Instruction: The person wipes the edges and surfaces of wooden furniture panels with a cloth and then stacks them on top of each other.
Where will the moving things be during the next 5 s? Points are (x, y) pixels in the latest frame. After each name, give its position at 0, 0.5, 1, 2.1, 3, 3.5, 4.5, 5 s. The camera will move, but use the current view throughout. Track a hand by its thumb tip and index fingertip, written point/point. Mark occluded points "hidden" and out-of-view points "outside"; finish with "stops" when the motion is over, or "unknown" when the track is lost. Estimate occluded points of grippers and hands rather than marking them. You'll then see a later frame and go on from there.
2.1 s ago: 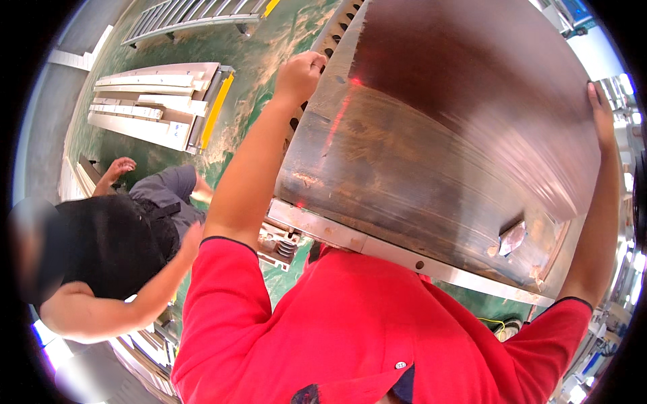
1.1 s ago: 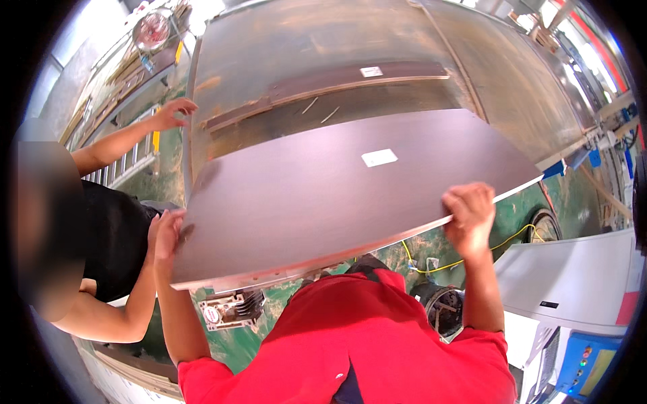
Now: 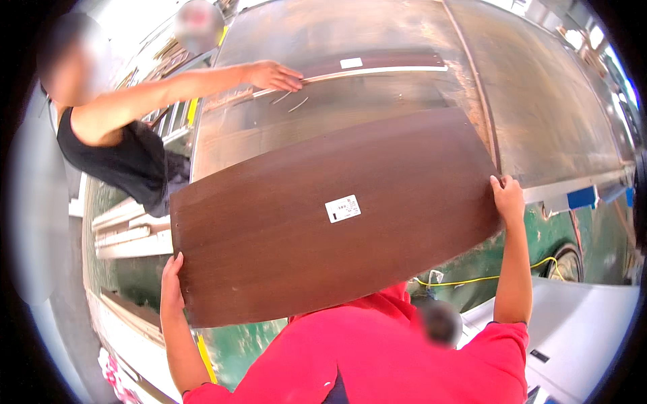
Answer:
long brown wooden panel: (334, 215) (326, 241) (241, 320) outside outside outside outside outside
left hand: (178, 253)/(186, 250) (181, 287)/(192, 285) (192, 373)/(199, 366) outside outside outside outside outside
right hand: (493, 177)/(503, 182) (496, 165)/(504, 177) (439, 131)/(446, 127) (134, 358)/(135, 352) (151, 396)/(154, 394) outside outside outside

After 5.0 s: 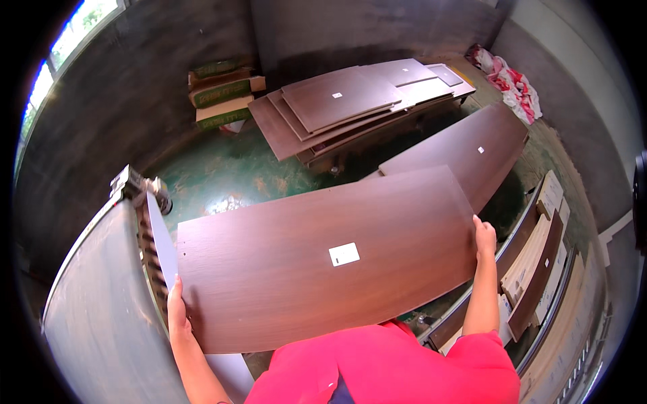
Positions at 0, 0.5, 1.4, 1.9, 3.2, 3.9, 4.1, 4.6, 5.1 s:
long brown wooden panel: (329, 260) (311, 179) (340, 113) (369, 104) (433, 82) (435, 86) (439, 94) (442, 117) (435, 119)
left hand: (176, 276)/(186, 274) (195, 132)/(203, 143) (263, 60)/(266, 71) (301, 59)/(300, 70) (379, 46)/(377, 56) (388, 60)/(389, 68) (399, 76)/(400, 84) (412, 107)/(409, 118) (408, 104)/(403, 113)
right hand: (477, 218)/(477, 231) (465, 206)/(460, 218) (468, 142)/(465, 156) (469, 127)/(469, 136) (493, 99)/(496, 108) (480, 77)/(485, 83) (475, 75)/(479, 81) (468, 88)/(469, 92) (467, 92)/(467, 95)

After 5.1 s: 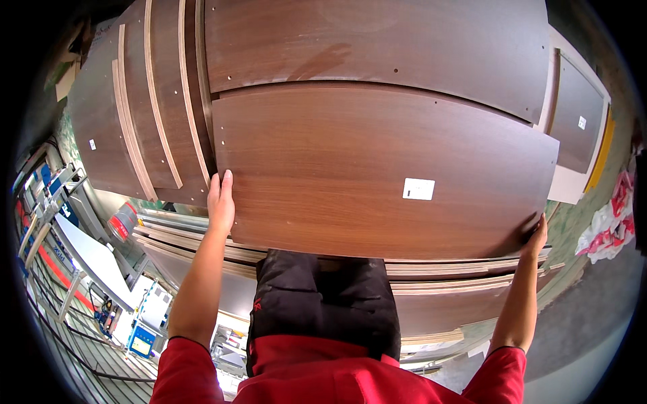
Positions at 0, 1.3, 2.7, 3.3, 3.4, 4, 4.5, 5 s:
long brown wooden panel: (384, 174) (382, 163) (401, 138) (417, 154) (397, 160) stops
pair of wide brown wooden panels: (96, 139) (96, 139) (96, 139) (96, 139) (96, 139) (96, 139) (96, 139) (86, 165)
left hand: (228, 173)/(218, 174) (231, 152)/(222, 154) (381, 96)/(391, 32) (384, 94)/(397, 34) (382, 92)/(393, 33) (411, 120)/(398, 67) (157, 187)/(157, 194) (153, 184)/(161, 193)
right hand: (543, 216)/(538, 212) (530, 206)/(523, 205) (436, 217)/(424, 196) (463, 229)/(473, 232) (475, 204)/(493, 201) (498, 201)/(514, 190) (226, 84)/(226, 53) (134, 62)/(130, 42)

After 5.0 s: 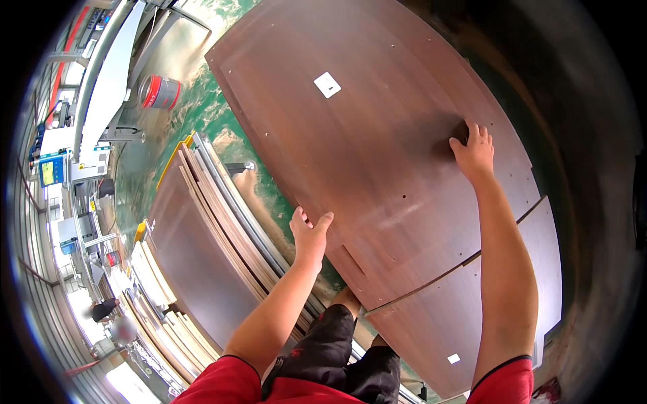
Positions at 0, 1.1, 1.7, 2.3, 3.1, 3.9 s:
pair of wide brown wooden panels: (349, 126) (363, 133) (379, 122) (380, 150) (378, 196) (410, 247)
left hand: (328, 214)/(300, 209) (303, 202)/(294, 194) (304, 199)/(308, 205) (316, 253)/(316, 249) (254, 159)/(232, 148) (250, 183)/(256, 182)
right hand: (455, 142)/(470, 123) (446, 218)/(457, 214) (419, 212)/(440, 205) (412, 261)/(423, 260) (417, 300)/(422, 294) (469, 318)/(459, 312)

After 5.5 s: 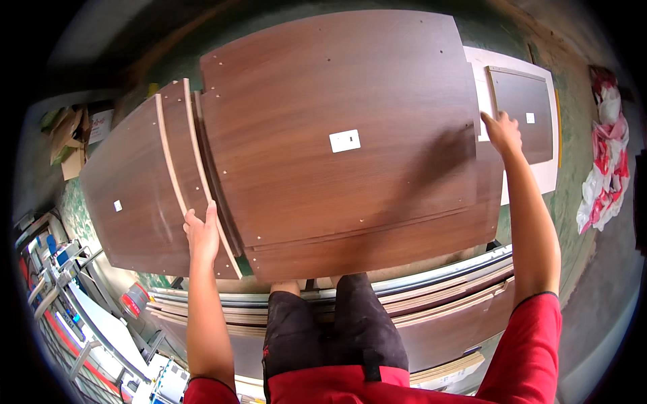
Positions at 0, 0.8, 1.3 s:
pair of wide brown wooden panels: (339, 126) (344, 136) (344, 138)
left hand: (211, 204)/(188, 212) (236, 192)/(237, 193) (232, 195)/(235, 196)
right hand: (484, 114)/(501, 117) (472, 157)/(474, 158) (476, 176)/(472, 179)

